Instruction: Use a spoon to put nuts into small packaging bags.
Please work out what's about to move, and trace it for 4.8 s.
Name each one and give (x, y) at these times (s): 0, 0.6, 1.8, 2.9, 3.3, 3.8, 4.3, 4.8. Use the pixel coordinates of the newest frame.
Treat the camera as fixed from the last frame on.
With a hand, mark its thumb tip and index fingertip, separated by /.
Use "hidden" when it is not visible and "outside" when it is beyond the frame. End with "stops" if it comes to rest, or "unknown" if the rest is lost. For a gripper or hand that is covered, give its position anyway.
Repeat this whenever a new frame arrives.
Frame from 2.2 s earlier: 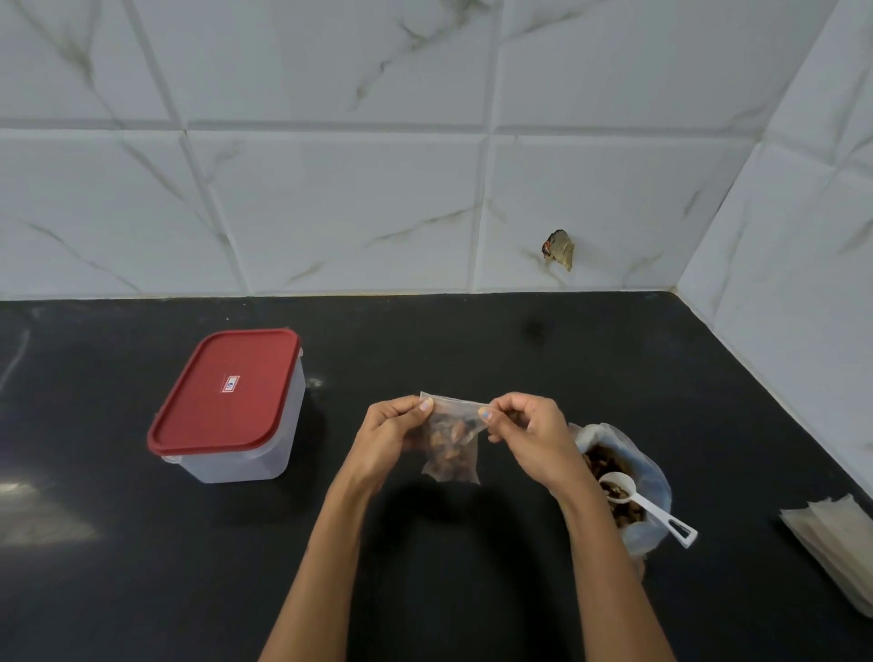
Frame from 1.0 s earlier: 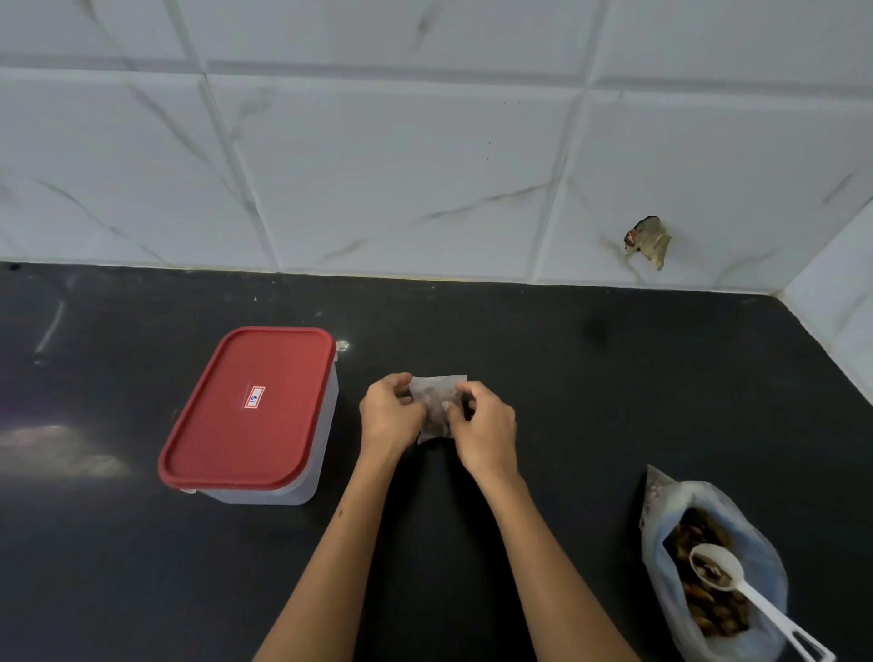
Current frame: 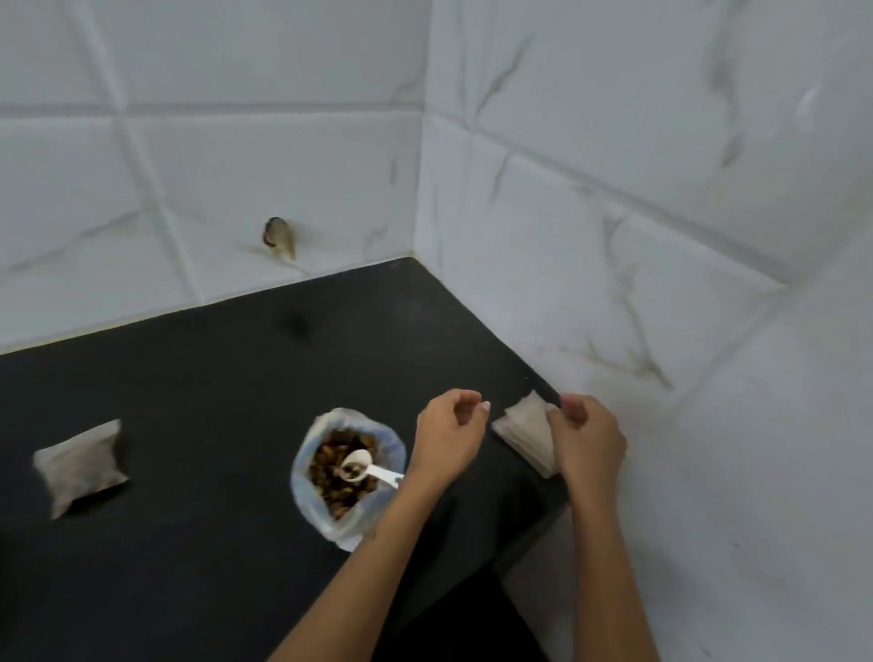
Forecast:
small clear zip bag: hidden hidden (200, 475) (229, 474) (258, 477) (274, 484) (278, 496) (283, 500)
white plastic measuring spoon: (375, 471) (375, 471) (375, 471) (375, 471) (365, 464) (356, 432) (358, 445) (362, 441)
left hand: (483, 400)/(480, 395) (521, 410)/(524, 410) (246, 485)/(178, 413) (289, 465)/(222, 440) (299, 470)/(261, 458) (312, 472)/(288, 459) (312, 473)/(305, 470) (318, 481)/(301, 473)
right hand: (555, 408)/(563, 397) (585, 438)/(578, 439) (213, 478)/(200, 464) (329, 434)/(344, 423) (371, 466)/(374, 461) (353, 429)/(354, 432) (353, 448)/(357, 450) (361, 435)/(363, 440)

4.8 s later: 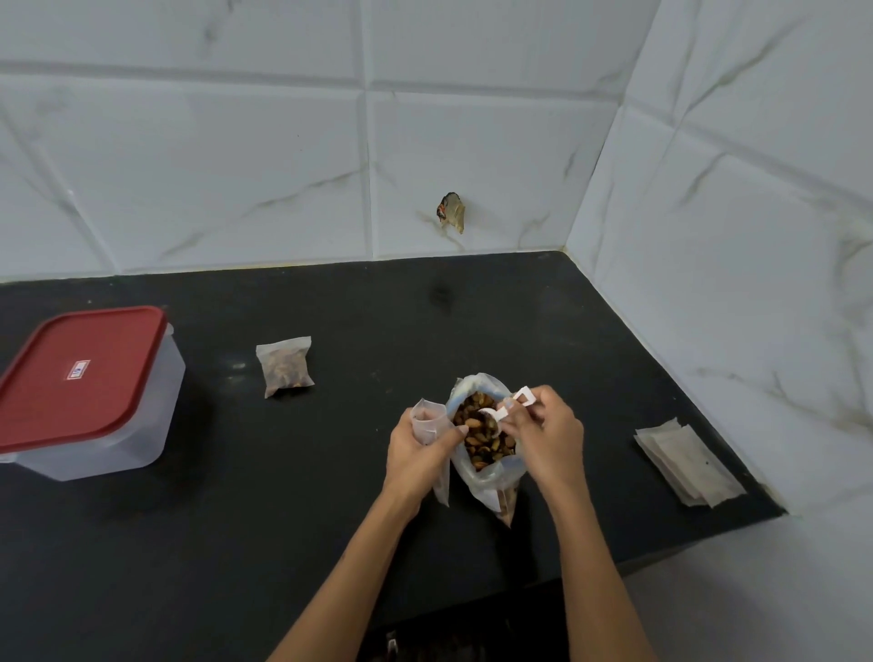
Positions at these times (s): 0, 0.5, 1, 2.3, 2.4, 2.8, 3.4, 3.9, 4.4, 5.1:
small clear zip bag: (432, 437) (435, 439) (436, 437) (490, 400) (489, 400) (473, 389) (433, 404) (429, 430) (429, 431) (438, 435)
white plastic measuring spoon: (506, 408) (499, 400) (499, 417) (529, 371) (520, 367) (501, 356) (516, 406) (477, 411) (468, 418) (493, 404)
left hand: (467, 430)/(448, 419) (469, 432)/(454, 426) (466, 440)/(453, 422) (509, 415)/(486, 383) (509, 414)/(487, 381) (507, 401)/(479, 373) (459, 411)/(443, 386) (454, 438)/(442, 414) (449, 440)/(443, 416) (464, 438)/(456, 418)
right hand: (509, 401)/(511, 406) (504, 394)/(507, 399) (507, 415)/(508, 417) (540, 369)/(543, 369) (524, 371)/(529, 373) (503, 376)/(507, 366) (521, 397)/(526, 400) (488, 409)/(490, 414) (475, 424)/(480, 431) (501, 400)/(503, 405)

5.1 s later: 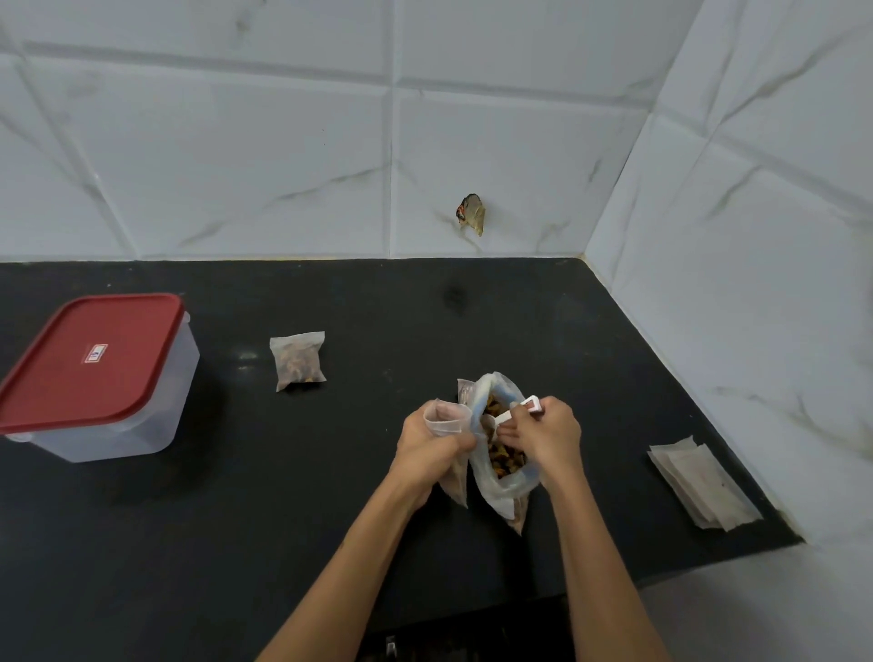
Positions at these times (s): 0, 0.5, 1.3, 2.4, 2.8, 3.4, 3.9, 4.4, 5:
small clear zip bag: (449, 440) (438, 439) (467, 407) (490, 395) (467, 393) (443, 455) (445, 457) stops
white plastic measuring spoon: (511, 414) (504, 427) (540, 408) (516, 374) (553, 371) (509, 427) (506, 414) (504, 426) (495, 426)
left hand: (475, 444)/(468, 423) (459, 448)/(452, 429) (477, 412)/(465, 390) (518, 408)/(497, 377) (497, 415)/(473, 376) (466, 453)/(463, 433) (465, 452)/(460, 429) (471, 458)/(468, 429) (470, 462)/(465, 433)
right hand: (514, 408)/(516, 413) (510, 427)/(508, 427) (552, 411)/(549, 411) (514, 382)/(522, 378) (568, 360)/(573, 360) (518, 406)/(523, 416) (505, 403)/(511, 399) (510, 422)/(509, 426) (503, 424)/(500, 427)

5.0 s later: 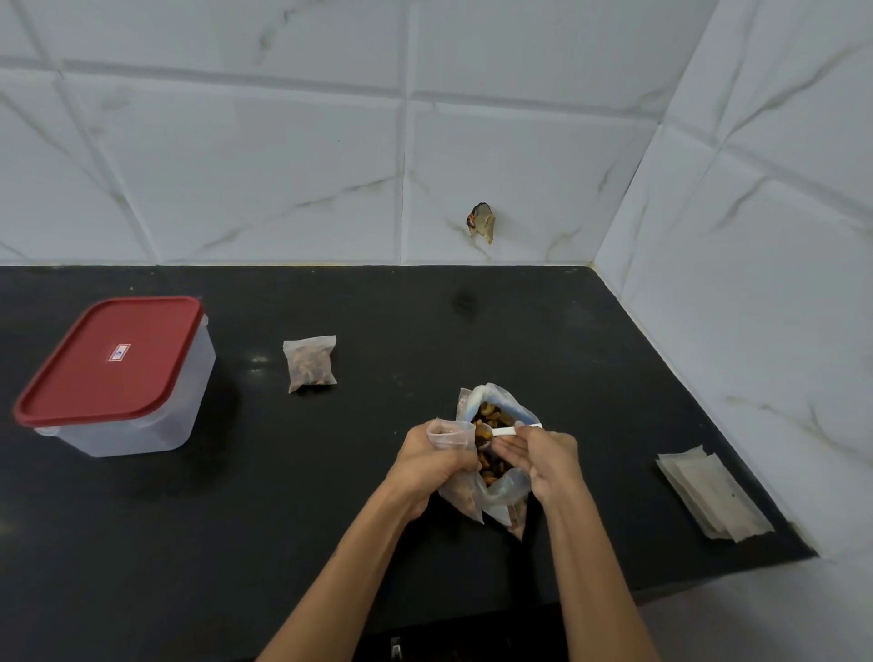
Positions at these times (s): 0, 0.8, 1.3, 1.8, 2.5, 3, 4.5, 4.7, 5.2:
small clear zip bag: (456, 464) (475, 419) (499, 397) (490, 396) (455, 403) (461, 408) (359, 385) (358, 379) (357, 367)
white plastic measuring spoon: (502, 431) (544, 401) (518, 381) (518, 386) (538, 418) (498, 446) (543, 467) stops
left hand: (477, 466)/(473, 437) (487, 445)/(475, 408) (525, 423)/(503, 391) (524, 416)/(501, 385) (492, 418)/(464, 391) (513, 412)/(465, 392) (357, 352)/(364, 348) (342, 341)/(359, 341) (350, 323)/(358, 331)
right hand: (510, 429)/(507, 432) (559, 402)/(556, 399) (522, 387)/(526, 386) (521, 384)/(530, 385) (562, 412)/(571, 409) (527, 443)/(536, 454) (381, 358)/(371, 337) (371, 348)/(368, 348) (356, 333)/(356, 338)

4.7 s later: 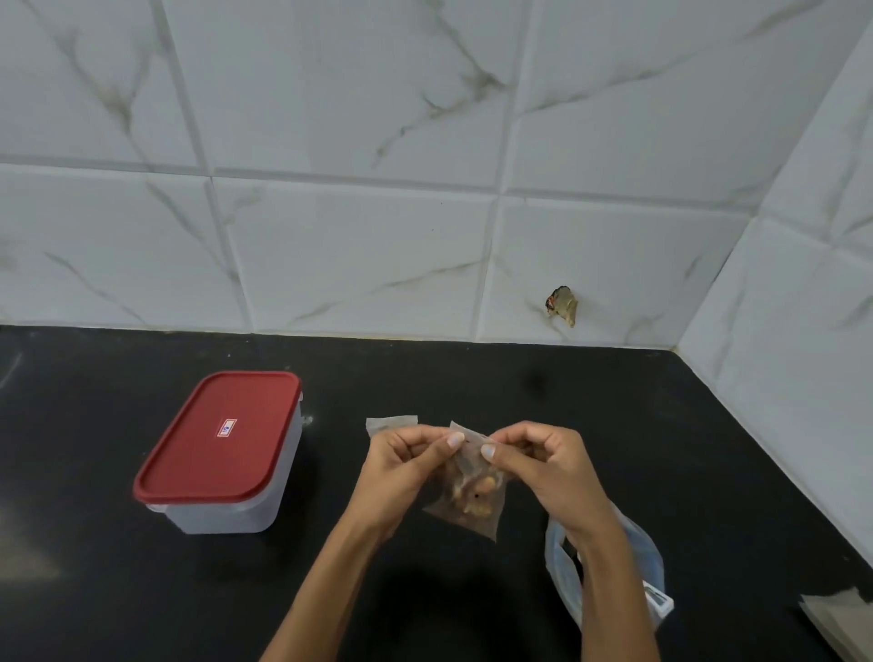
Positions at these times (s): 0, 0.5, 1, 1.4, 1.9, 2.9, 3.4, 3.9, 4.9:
small clear zip bag: (469, 483) (467, 469) (461, 466) (455, 455) (447, 452) (430, 456) (391, 474) (392, 467) (388, 463)
left hand: (456, 440)/(468, 439) (461, 420)/(467, 428) (454, 420)/(460, 421) (450, 407)/(450, 419) (443, 419)/(449, 423) (420, 422)/(427, 430) (381, 438)/(385, 441) (384, 465)/(360, 437) (507, 441)/(498, 421)
right hand: (483, 449)/(480, 449) (465, 430)/(466, 437) (458, 426)/(460, 430) (463, 428)/(458, 431) (462, 427)/(460, 429) (451, 431)/(458, 435) (404, 472)/(404, 458) (402, 461)/(417, 433) (562, 452)/(568, 436)

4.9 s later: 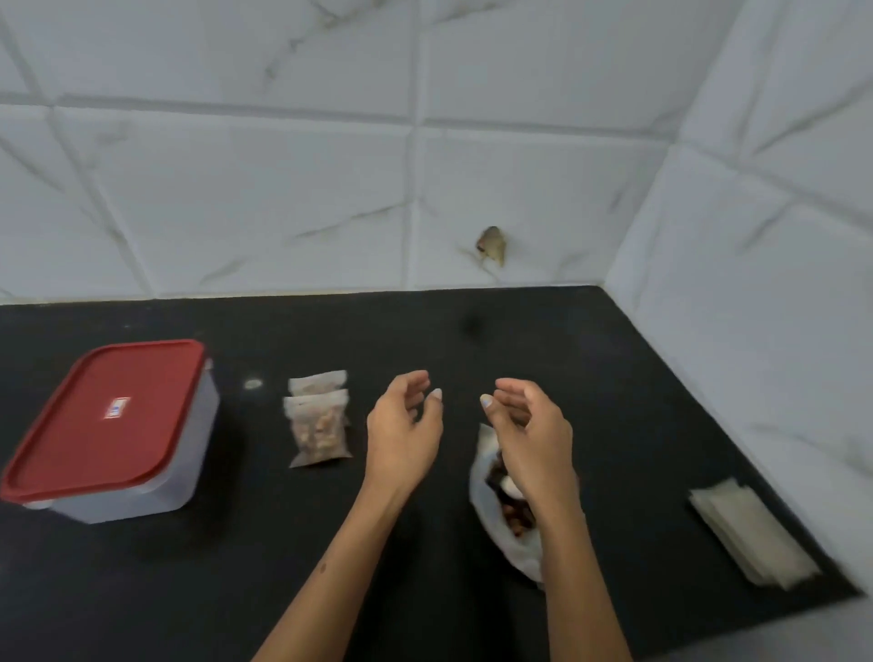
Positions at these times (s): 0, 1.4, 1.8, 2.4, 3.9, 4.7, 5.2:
small clear zip bag: hidden (759, 465) (490, 420) (358, 462) (467, 470) (475, 480) (472, 484)
white plastic measuring spoon: (514, 487) (514, 487) (514, 487) (514, 487) (546, 492) (533, 462) (562, 490)
left hand: (433, 390)/(425, 371) (709, 456)/(732, 438) (472, 428)/(473, 400) (405, 500)/(340, 397) (494, 480)/(471, 453) (500, 493)/(477, 469) (501, 494)/(478, 475)
right hand: (486, 396)/(493, 380) (786, 495)/(809, 493) (511, 417)/(512, 418) (373, 463)/(361, 458) (556, 494)/(562, 493) (524, 455)/(532, 449) (559, 484)/(557, 474)

